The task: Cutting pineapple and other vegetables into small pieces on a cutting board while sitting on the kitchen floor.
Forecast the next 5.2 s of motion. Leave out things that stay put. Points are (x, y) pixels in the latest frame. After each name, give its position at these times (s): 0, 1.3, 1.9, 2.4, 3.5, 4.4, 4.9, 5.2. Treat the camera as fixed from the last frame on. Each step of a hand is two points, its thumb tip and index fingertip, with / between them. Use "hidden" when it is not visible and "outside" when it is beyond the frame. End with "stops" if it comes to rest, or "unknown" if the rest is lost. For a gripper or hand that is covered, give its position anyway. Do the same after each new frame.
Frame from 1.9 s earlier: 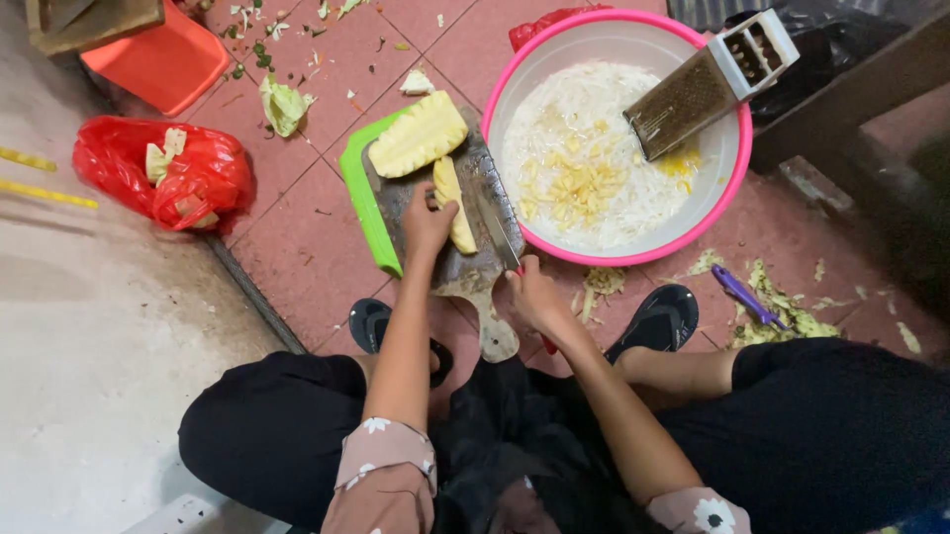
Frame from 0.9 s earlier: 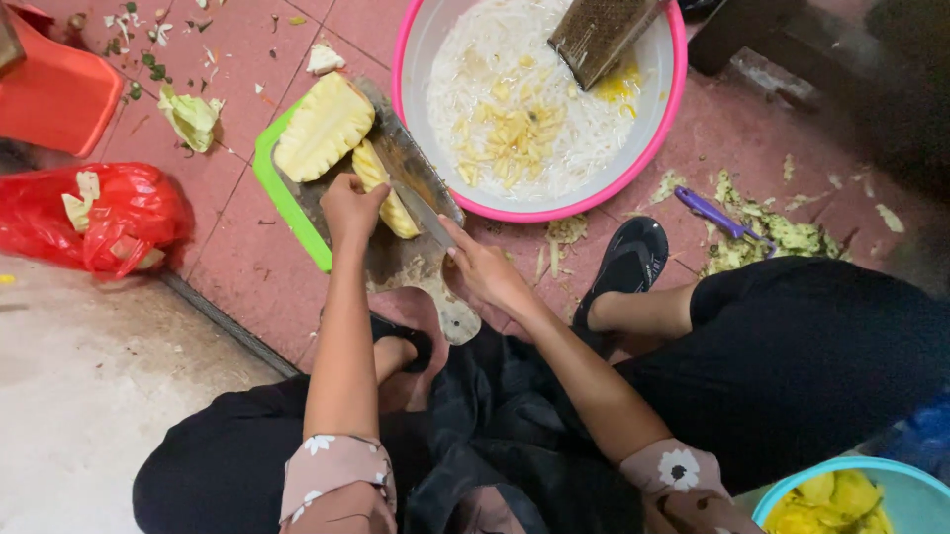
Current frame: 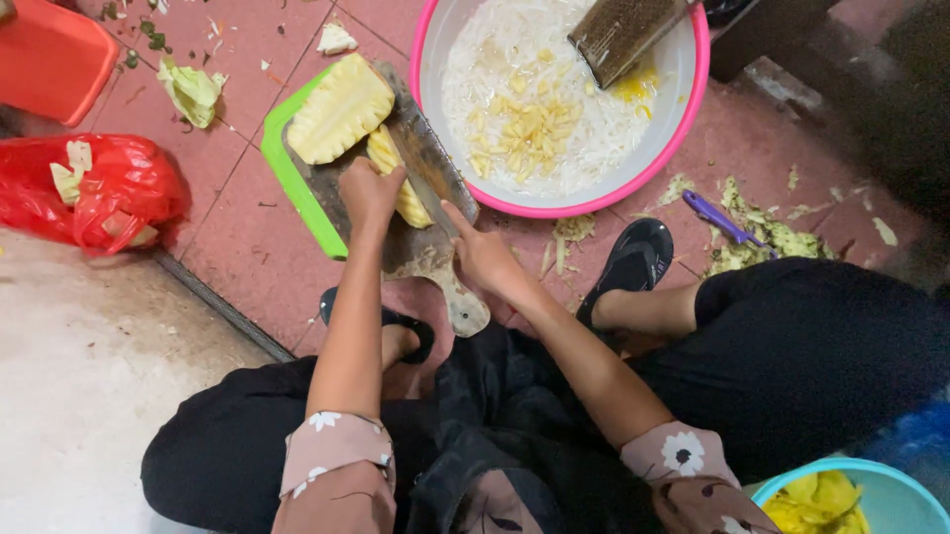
red-handled kitchen knife: (442, 217) (454, 234) (457, 216) (451, 207) (439, 217) (511, 198) (466, 223) (446, 224)
wooden paddle cutting board: (389, 184) (389, 184) (389, 184) (389, 184) (389, 184) (412, 185) (363, 205) (377, 193)
notched pineapple wedge: (398, 178) (388, 185) (406, 176) (405, 169) (398, 156) (383, 227) (385, 220) (410, 185)
left hand: (401, 174)/(379, 177) (371, 159)/(344, 151) (404, 158)/(378, 145) (417, 156)/(388, 144) (414, 157)/(383, 136) (354, 187)/(386, 190) (367, 177)/(380, 195) (396, 186)/(411, 195)
right hand: (456, 246)/(444, 206) (465, 251)/(487, 249) (474, 235)/(474, 229) (474, 222)/(471, 220) (451, 237)/(463, 235) (497, 233)/(520, 218) (463, 253)/(478, 245) (453, 253)/(468, 245)

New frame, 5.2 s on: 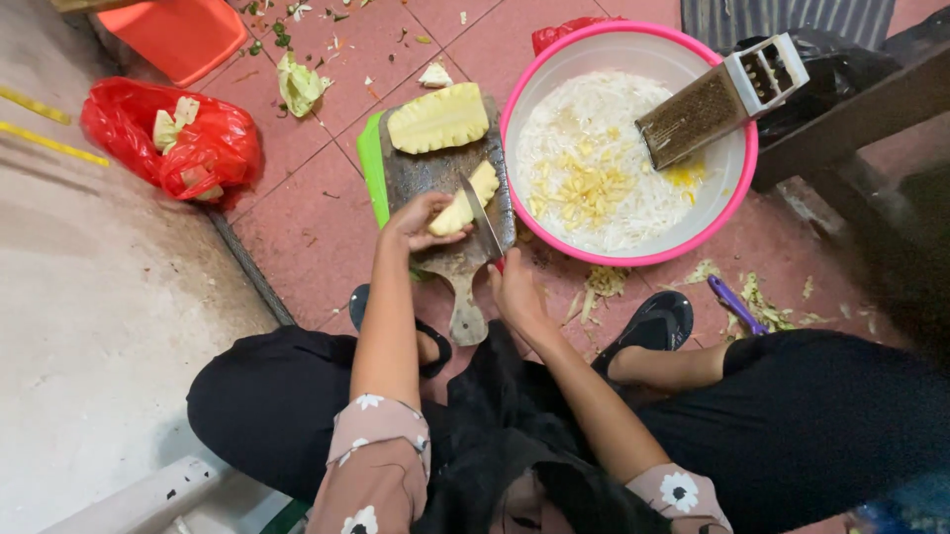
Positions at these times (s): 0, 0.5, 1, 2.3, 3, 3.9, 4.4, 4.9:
red-handled kitchen knife: (490, 242) (504, 223) (493, 247) (477, 216) (475, 214) (612, 216) (651, 207) (522, 254)
notched pineapple wedge: (465, 202) (447, 189) (458, 169) (474, 167) (476, 168) (444, 188) (444, 188) (416, 203)
thin pineapple core strip: hidden hidden hidden hidden hidden (460, 175) (567, 269) (571, 281)
left hand: (454, 199)/(462, 211) (435, 211)/(421, 185) (443, 165)/(427, 149) (452, 167)/(442, 149) (449, 164)/(438, 150) (439, 193)/(434, 180) (535, 278)/(537, 246) (424, 205)/(390, 186)
right hand: (491, 269)/(504, 265) (509, 246)/(518, 244) (500, 273)/(510, 273) (496, 240)/(493, 240) (495, 243)/(489, 241) (590, 253)/(608, 260) (635, 236)/(636, 241) (521, 276)/(535, 279)

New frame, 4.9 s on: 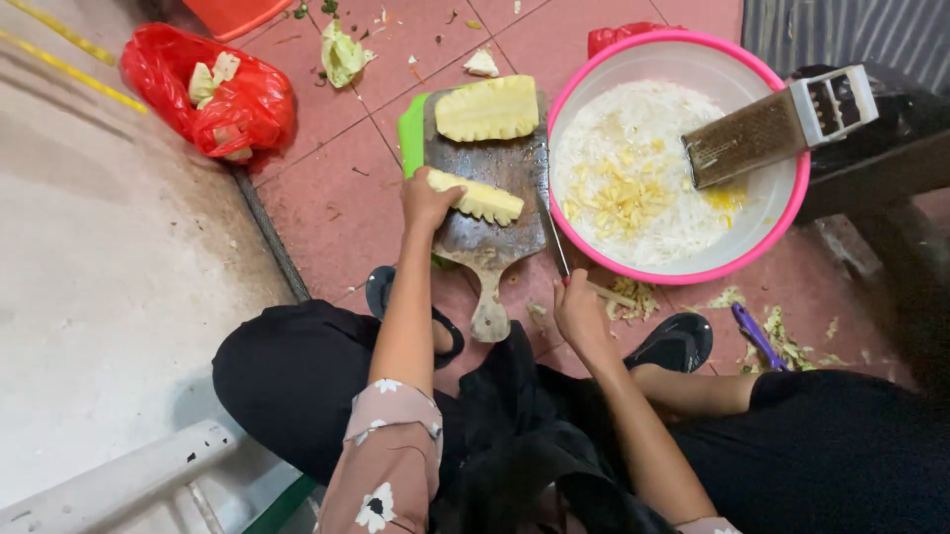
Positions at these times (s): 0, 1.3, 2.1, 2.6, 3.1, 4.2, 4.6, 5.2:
red-handled kitchen knife: (561, 260) (545, 238) (531, 218) (525, 213) (533, 215) (530, 234) (520, 221) (522, 213)
notched pineapple wedge: (477, 197) (494, 184) (478, 177) (464, 158) (480, 170) (476, 195) (465, 183) (468, 178)
left hand: (463, 193)/(430, 168) (512, 219)/(500, 182) (509, 217)/(496, 183) (507, 213)/(491, 185) (508, 212)/(491, 187) (492, 197)/(481, 185) (491, 199)/(484, 191) (499, 202)/(485, 190)
right hand: (557, 282)/(570, 287) (550, 261)/(563, 270) (538, 236)/(553, 245) (533, 230)/(549, 236) (542, 235)/(561, 237) (535, 257)/(552, 262) (526, 243)/(543, 247) (528, 233)/(549, 238)

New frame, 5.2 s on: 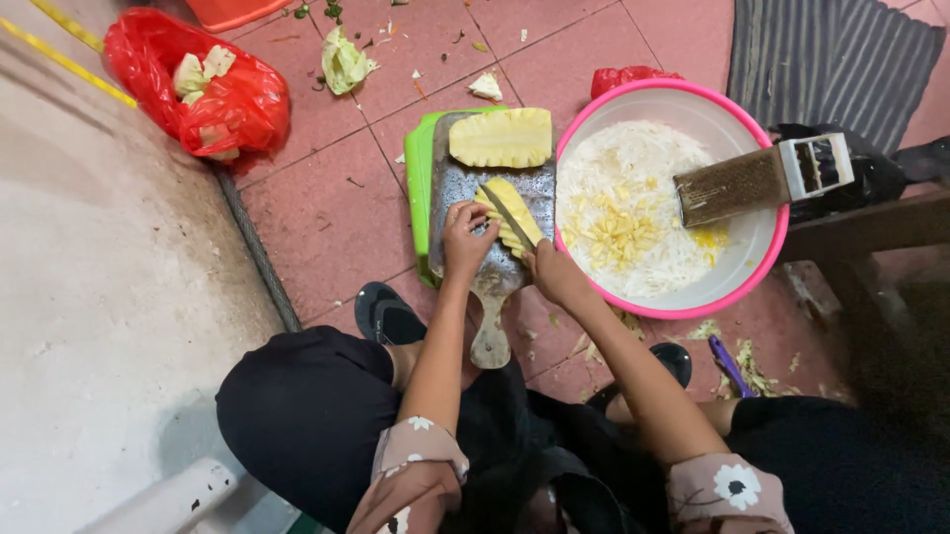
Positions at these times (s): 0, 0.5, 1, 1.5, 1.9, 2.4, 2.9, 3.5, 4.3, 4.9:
red-handled kitchen knife: (520, 234) (543, 273) (526, 255) (517, 257) (528, 278) (584, 316) (618, 300) (618, 298) (591, 292) (578, 247)
notched pineapple wedge: (509, 217) (516, 223) (491, 205) (491, 201) (489, 209) (480, 244) (484, 227) (453, 191) (460, 209) (460, 209)
long pineapple slice: hidden hidden hidden hidden (502, 206) (466, 213) (464, 213) (424, 193) (448, 193) (448, 193)
left hand: (500, 223)/(486, 210) (500, 224)/(487, 210) (498, 224)/(486, 207) (497, 225)/(485, 210) (495, 227)/(484, 214) (476, 231)/(492, 225) (459, 231)/(473, 215) (454, 201)/(457, 181) (544, 226)/(544, 215) (456, 242)/(421, 233)
right hand: (525, 255)/(544, 261) (559, 303)/(572, 307) (527, 273)/(544, 283) (521, 286)/(534, 294) (535, 303)/(549, 306) (590, 343)/(593, 353) (613, 325)/(614, 341) (616, 321)/(616, 337) (576, 312)/(587, 310) (556, 259)/(560, 263)

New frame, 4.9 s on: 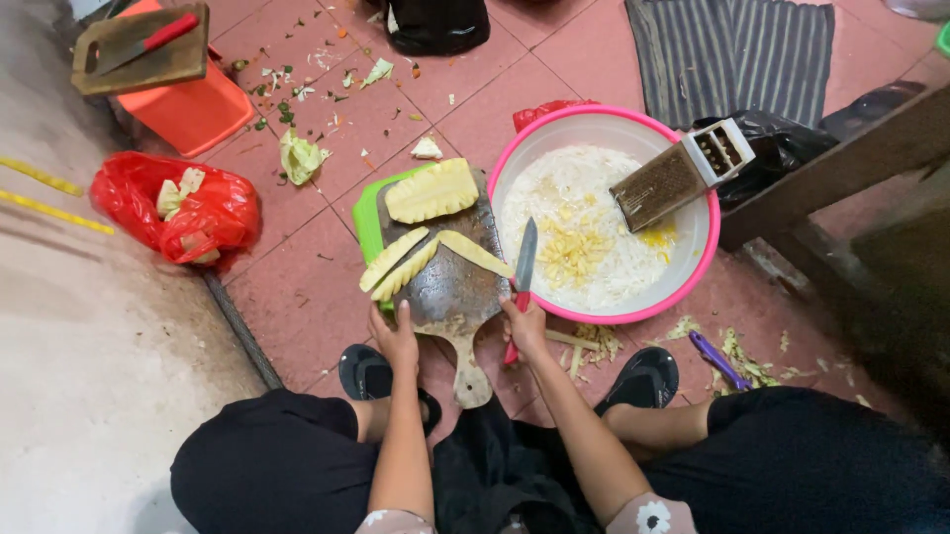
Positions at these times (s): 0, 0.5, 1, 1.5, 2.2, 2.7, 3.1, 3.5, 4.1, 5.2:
red-handled kitchen knife: (522, 285) (525, 285) (566, 306) (491, 302) (481, 302) (479, 298) (474, 302) (469, 304) (489, 301) (480, 305)
flat pineapple slice: (477, 254) (477, 254) (499, 268) (450, 273) (447, 285) (449, 279) (447, 282) (445, 292) (456, 285) (461, 286)
left hand: (409, 303)/(378, 301) (403, 300)/(382, 306) (507, 282)/(505, 266) (464, 280)/(464, 267) (464, 277)/(464, 274) (459, 280)/(460, 277) (455, 282)/(454, 279) (444, 311)/(434, 291) (468, 290)/(464, 272) (468, 287)/(465, 278)
right hand: (504, 300)/(509, 303) (510, 298)/(516, 301) (558, 320)/(549, 337) (510, 345)/(502, 311) (500, 341)/(489, 311) (503, 341)/(490, 310) (501, 344)/(484, 309) (490, 347)/(478, 314) (513, 343)/(500, 308) (503, 350)/(492, 317)

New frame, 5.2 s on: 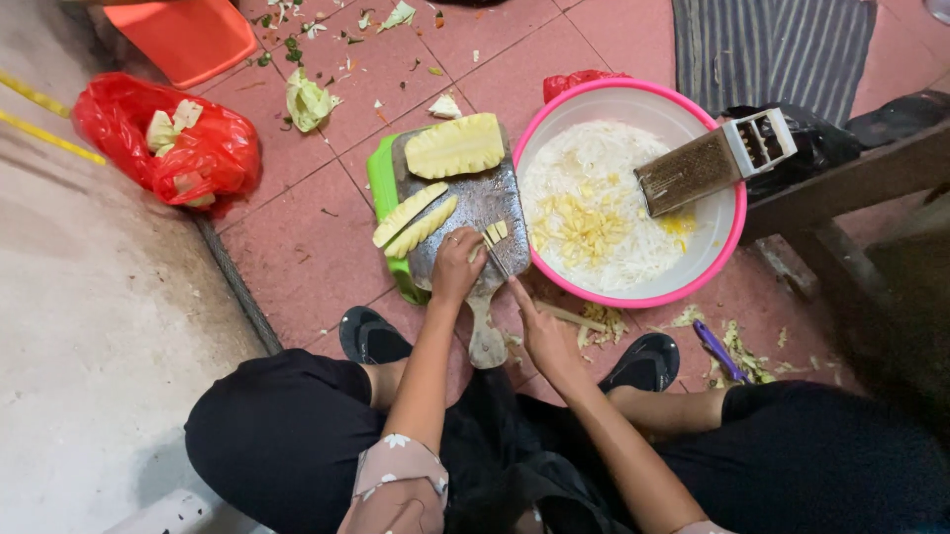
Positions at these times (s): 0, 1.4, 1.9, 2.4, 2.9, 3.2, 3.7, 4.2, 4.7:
red-handled kitchen knife: (502, 267) (497, 275) (495, 272) (497, 268) (494, 267) (490, 279) (488, 274) (565, 246) (531, 255)
notched pineapple wedge: (422, 227) (422, 227) (422, 227) (422, 227) (422, 227) (422, 227) (435, 221) (477, 236) (475, 242)
flat pineapple slice: (478, 246) (479, 245) (482, 242) (485, 240) (483, 238) (486, 237) (496, 232) hidden hidden
left hand: (484, 248)/(483, 238) (474, 256)/(474, 246) (471, 255)/(473, 246) (468, 255)/(466, 248) (466, 259)/(465, 250) (468, 260)/(466, 254) (440, 237)/(444, 228) (469, 248)/(470, 228) (481, 250)/(490, 234)
right hand: (523, 314)/(513, 281) (519, 318)/(507, 283) (520, 317)/(506, 284) (521, 317)/(510, 283) (505, 305)/(498, 271) (517, 321)/(502, 288) (513, 318)/(502, 282) (569, 280)/(573, 248) (548, 298)/(537, 264)

